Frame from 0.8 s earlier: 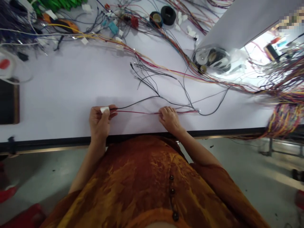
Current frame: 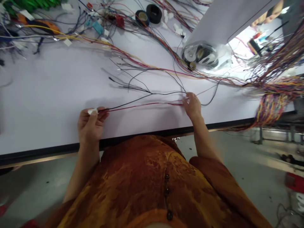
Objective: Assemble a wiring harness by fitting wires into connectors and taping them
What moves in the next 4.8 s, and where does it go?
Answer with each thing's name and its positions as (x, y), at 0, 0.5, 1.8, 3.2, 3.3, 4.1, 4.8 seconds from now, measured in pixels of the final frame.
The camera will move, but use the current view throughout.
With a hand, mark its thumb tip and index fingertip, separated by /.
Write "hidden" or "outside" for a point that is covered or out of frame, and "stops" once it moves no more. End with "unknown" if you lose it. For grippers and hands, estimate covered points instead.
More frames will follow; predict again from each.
wire harness with white connector: (138, 106) (139, 107) (142, 111) (147, 110) (141, 111) stops
branched black wire: (152, 94) (155, 90) (144, 98) stops
red wire with white plugs: (145, 65) (145, 65) (145, 65) (160, 38) (158, 47) (169, 72) (165, 79)
left hand: (99, 111)/(93, 112) (102, 111)/(96, 111) (112, 116)/(116, 112) (123, 110)/(126, 108) (133, 89)/(135, 89) (96, 31)/(99, 32) (89, 67)/(102, 71)
right hand: (184, 100)/(184, 94) (196, 87)/(195, 86) (167, 80)/(165, 77) (165, 42)/(164, 47) (163, 52)/(161, 55) (173, 81)/(168, 83) (171, 76)/(170, 83)

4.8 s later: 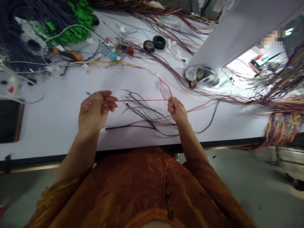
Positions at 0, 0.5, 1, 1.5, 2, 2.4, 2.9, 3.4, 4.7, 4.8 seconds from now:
wire harness with white connector: (143, 125) (143, 125) (143, 125) (143, 125) (143, 125) (143, 125) (113, 124) (114, 126) (137, 121) (137, 120)
red wire with white plugs: (164, 99) (162, 103) (162, 103) (170, 99) (168, 100) (160, 109) (157, 107) (158, 106) (151, 93) (151, 93)
yellow wire: (140, 68) (140, 68) (140, 68) (140, 68) (140, 68) (140, 68) (140, 68) (140, 68) (140, 68) (148, 64)
left hand: (100, 91)/(109, 94) (94, 81)/(105, 80) (100, 75)/(109, 76) (107, 84)/(115, 85) (107, 105)/(110, 112) (108, 127)/(105, 121) (93, 121)/(101, 125) (95, 114)/(102, 125) (102, 124)/(98, 128) (101, 124)/(98, 127)
right hand: (171, 96)/(170, 101) (164, 109)/(166, 106) (163, 107)/(164, 107) (182, 94)/(177, 102) (177, 87)/(175, 98) (108, 123)/(106, 121) (109, 121)/(112, 123) (108, 119)/(113, 122) (166, 72)/(163, 70) (167, 69)/(165, 69)

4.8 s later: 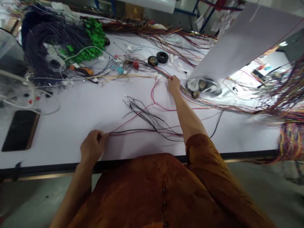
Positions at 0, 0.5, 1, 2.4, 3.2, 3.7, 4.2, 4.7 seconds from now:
wire harness with white connector: (140, 130) (125, 132) (125, 132) (125, 132) (125, 132) (125, 132) (125, 132) (112, 136)
red wire with white plugs: (154, 103) (155, 103) (157, 118) (156, 114) stops
yellow wire: (152, 77) (150, 79) (155, 77) (137, 104) (157, 111) (170, 116) (146, 116) (162, 109)
left hand: (106, 133)/(102, 136) (159, 111)/(156, 105) (159, 129)/(162, 130) (71, 81)/(83, 86) (101, 121)/(105, 124) (113, 128)/(115, 134) (112, 128)/(114, 131) (106, 138)/(106, 135)
right hand: (170, 81)/(167, 81) (166, 82)/(163, 83) (169, 81)/(165, 83) (160, 119)/(156, 121) (184, 102)/(184, 110) (168, 121)/(159, 106) (156, 104)/(158, 93) (110, 132)/(112, 133)

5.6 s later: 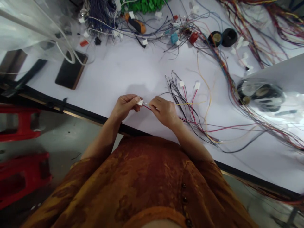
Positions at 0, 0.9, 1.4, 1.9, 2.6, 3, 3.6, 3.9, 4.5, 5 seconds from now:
wire harness with white connector: (148, 107) (162, 110) (171, 112) (169, 111) (154, 110) (146, 104) (154, 111) (152, 107) (153, 105) (157, 105)
red wire with white plugs: (192, 106) (192, 106) (192, 106) (192, 106) (191, 102) (190, 103) (190, 99) (191, 97) stops
yellow wire: (208, 111) (204, 104) (204, 104) (204, 104) (204, 108) (203, 107) (202, 107) (203, 105) stops
black tape roll: (215, 39) (215, 39) (216, 39) (228, 48) (166, 104) (157, 104) (150, 104) (164, 108) (160, 116) (161, 115)
left hand: (141, 98)/(142, 100) (144, 102)/(139, 101) (143, 104)/(139, 103) (147, 104)/(143, 102) (149, 108)/(146, 105) (144, 104)/(143, 102) (149, 114)/(147, 109) (143, 102)/(140, 101) (145, 100)/(142, 100) (147, 96)/(146, 99)
right hand: (150, 104)/(151, 109) (162, 110)/(160, 105) (220, 38)/(222, 41) (231, 49)/(218, 49) (169, 99)/(166, 95) (158, 99)/(154, 97) (152, 98)/(156, 96) (164, 111)/(161, 102) (159, 117)/(157, 107) (162, 115)/(161, 106)

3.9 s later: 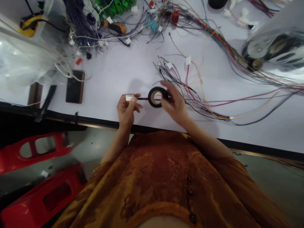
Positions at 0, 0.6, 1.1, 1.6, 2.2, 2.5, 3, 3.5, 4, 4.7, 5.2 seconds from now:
wire harness with white connector: (144, 99) (145, 97) (148, 95) (163, 98) (161, 97) (155, 103) (161, 92) (162, 93) (165, 95) (162, 106) (161, 103)
red wire with white plugs: (187, 80) (187, 79) (186, 79) (183, 74) (183, 78) (184, 78) (186, 79) (184, 78) (186, 75) (185, 80) (182, 75)
yellow wire: (201, 84) (201, 84) (199, 84) (195, 78) (196, 82) (196, 81) (202, 85) (197, 84) (198, 81) (194, 83) (191, 79)
black tape roll: (158, 97) (156, 106) (156, 104) (152, 94) (153, 97) (155, 94) (176, 97) (179, 96) (182, 94) (167, 111) (171, 90)
left hand: (136, 96)/(135, 97) (137, 94)/(136, 96) (137, 90)/(139, 93) (154, 107)/(154, 107) (139, 88)/(142, 92) (156, 103)/(155, 101) (159, 89)/(161, 92) (153, 90)/(155, 92) (159, 91)/(159, 94) (167, 108)/(169, 106) (157, 104)/(160, 104)
right hand: (159, 101)/(155, 93) (156, 108)/(153, 99) (158, 105)/(155, 97) (166, 87)/(166, 86) (160, 112)/(157, 105) (157, 89)/(157, 85) (176, 100)/(172, 92) unknown

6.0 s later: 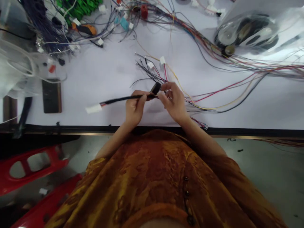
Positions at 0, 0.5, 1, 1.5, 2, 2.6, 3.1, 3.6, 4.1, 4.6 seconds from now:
wire harness with white connector: (145, 97) (142, 91) (145, 100) (145, 101) (145, 103) (143, 97) (143, 100) (140, 97) (147, 119) (140, 97)
red wire with white plugs: (166, 75) (157, 76) (155, 70) (154, 74) (152, 75) (154, 81) (153, 81) (153, 83) (153, 80) (152, 79)
yellow wire: (177, 79) (175, 80) (202, 109) (159, 72) (158, 73) (172, 88) (165, 79) (171, 83) (161, 81) (171, 80)
black tape roll: (156, 89) (146, 83) (158, 82) (154, 89) (151, 90) (154, 109) (164, 107) (148, 109) (153, 110) (160, 110)
left hand: (146, 95)/(149, 96) (133, 88)/(135, 88) (145, 101)/(146, 101) (148, 103)/(150, 99) (149, 104)/(150, 103) (147, 96)/(145, 98) (145, 98)/(144, 101) (144, 96)/(143, 99) (153, 114)/(154, 115) (140, 96)/(140, 99)
right hand: (154, 97)/(155, 92) (155, 111)/(151, 108) (155, 76)/(155, 75) (153, 90)/(153, 84) (149, 90)/(151, 90) (152, 112)/(154, 103) (159, 100)/(155, 101) (147, 118)/(144, 108) (142, 104)/(144, 101) (159, 112)/(153, 99)

